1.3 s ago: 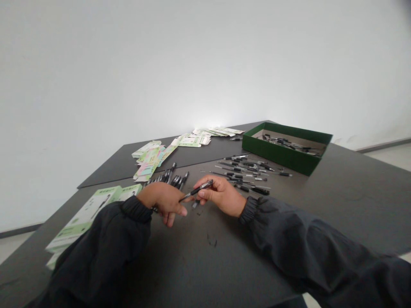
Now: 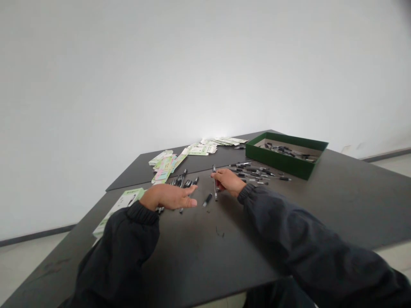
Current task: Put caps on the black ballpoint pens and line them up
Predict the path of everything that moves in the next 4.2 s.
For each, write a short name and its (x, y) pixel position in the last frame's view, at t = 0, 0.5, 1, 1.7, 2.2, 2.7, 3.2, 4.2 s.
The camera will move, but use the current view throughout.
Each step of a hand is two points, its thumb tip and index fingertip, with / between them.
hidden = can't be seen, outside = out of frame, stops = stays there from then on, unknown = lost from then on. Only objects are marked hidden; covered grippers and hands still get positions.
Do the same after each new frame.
capped black ballpoint pen: (215, 183) hidden hidden (189, 190) stops
right hand: (210, 175)/(214, 181) (193, 183)/(196, 180) (191, 184)/(191, 179) (241, 165)/(237, 164) (244, 166)/(241, 165) (251, 165)/(249, 165) (253, 169)/(252, 168) (258, 170)/(260, 171)

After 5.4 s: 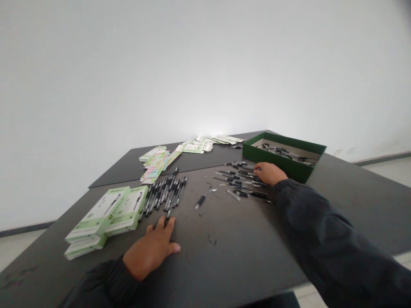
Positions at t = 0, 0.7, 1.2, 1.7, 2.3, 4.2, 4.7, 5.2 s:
clear pen barrel with black grip: hidden hidden (233, 161) (232, 165) (231, 171) (191, 189) stops
right hand: (255, 171)/(254, 171) (242, 174)/(243, 175) (234, 165)/(235, 164) (230, 164)/(229, 166) (231, 164)/(232, 165) (235, 183)/(236, 184) (231, 187)/(234, 186) (231, 186)/(232, 185)

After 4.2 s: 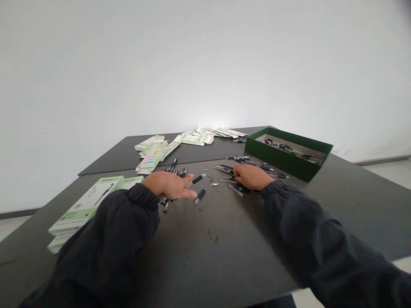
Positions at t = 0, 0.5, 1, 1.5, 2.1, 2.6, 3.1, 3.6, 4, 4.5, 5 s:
clear pen barrel with black grip: (192, 182) (192, 183) (192, 185) (193, 188) (194, 191) (193, 192) (191, 190) (190, 188) (190, 189) (190, 189) (188, 186)
thin pen ink refill: hidden hidden hidden hidden (223, 166) (227, 160) (224, 167) (222, 172) (222, 172) (215, 177) (210, 176)
left hand: (195, 195)/(192, 175) (195, 196)/(192, 176) (195, 200)/(192, 179) (197, 202)/(193, 182) (196, 206)/(195, 185) (192, 208)/(188, 211) (191, 208)/(194, 197) (190, 205)/(191, 199) (190, 205)/(191, 201) (191, 205)/(190, 205) (189, 202)/(192, 195)
right hand: (237, 178)/(237, 178) (233, 182)/(236, 181) (233, 180)/(233, 180) (232, 181)/(232, 180) (229, 173)/(228, 173) (229, 160)/(225, 161) (231, 158)/(225, 165) (225, 166)/(225, 171) (226, 164)/(226, 170) (215, 194)/(206, 182) (217, 187)/(219, 189)

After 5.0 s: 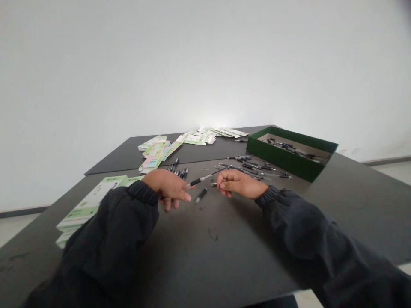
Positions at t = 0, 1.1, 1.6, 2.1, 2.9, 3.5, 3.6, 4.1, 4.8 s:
thin pen ink refill: (211, 175) (206, 168) stops
small silver pen tip cone: (215, 185) (215, 185) (215, 185) (215, 184) (227, 163) (234, 161) (234, 161) (231, 161) (221, 166)
left hand: (190, 200)/(193, 194) (188, 196)/(182, 198) (185, 197)/(173, 202) (185, 196)/(176, 203) (185, 199)/(185, 197) (184, 199)/(187, 184) (184, 199)/(187, 185) (186, 201)/(184, 201) (187, 197)/(186, 198)
right hand: (218, 186)/(220, 189) (252, 158)/(252, 160) (256, 162)/(257, 164) (217, 186)/(216, 183) (230, 165)/(224, 165) (233, 162)/(233, 162) (232, 162)/(232, 162) (233, 158)/(230, 163) (220, 180)/(219, 179)

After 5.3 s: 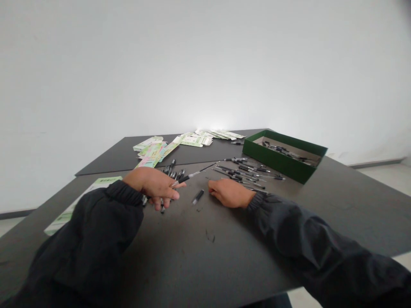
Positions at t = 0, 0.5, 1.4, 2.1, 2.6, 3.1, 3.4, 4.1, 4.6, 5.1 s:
small silver pen tip cone: (216, 175) (217, 182) (221, 178) (222, 172) (223, 173) (222, 170) (223, 164) (223, 164) (221, 166) (220, 167)
left hand: (182, 201)/(178, 205) (182, 202)/(170, 211) (178, 200)/(175, 205) (178, 201)/(178, 204) (180, 202)/(174, 210) (178, 200)/(172, 209) (179, 202)/(177, 206) (179, 204)/(184, 186) stops
right hand: (214, 191)/(213, 191) (214, 188)/(211, 186) (221, 172)/(218, 176) (221, 168)/(219, 170) (221, 168)/(219, 171) (224, 165)/(221, 166) (228, 160)/(226, 160) (228, 161)/(227, 159) (227, 163)/(226, 160) (225, 165)/(225, 162)

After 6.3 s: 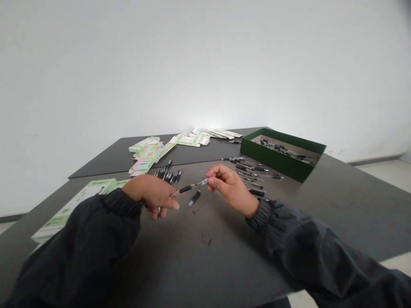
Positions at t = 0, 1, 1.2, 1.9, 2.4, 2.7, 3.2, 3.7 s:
small silver pen tip cone: (205, 181) (203, 182) (204, 182) (203, 183) (204, 182) (207, 180) (216, 170) (213, 172)
left hand: (180, 209)/(177, 211) (181, 210)/(174, 214) (180, 209)/(174, 213) (179, 211)/(172, 214) (179, 209)/(174, 212) (179, 207)/(175, 211) (179, 208)/(171, 217) (181, 210)/(170, 218)
right hand: (208, 179)/(209, 177) (206, 185)/(205, 180) (207, 183)/(206, 180) (207, 183)/(209, 183) (208, 183)/(210, 179) (211, 180)/(212, 177) (220, 168)/(223, 169) (212, 175)/(212, 172)

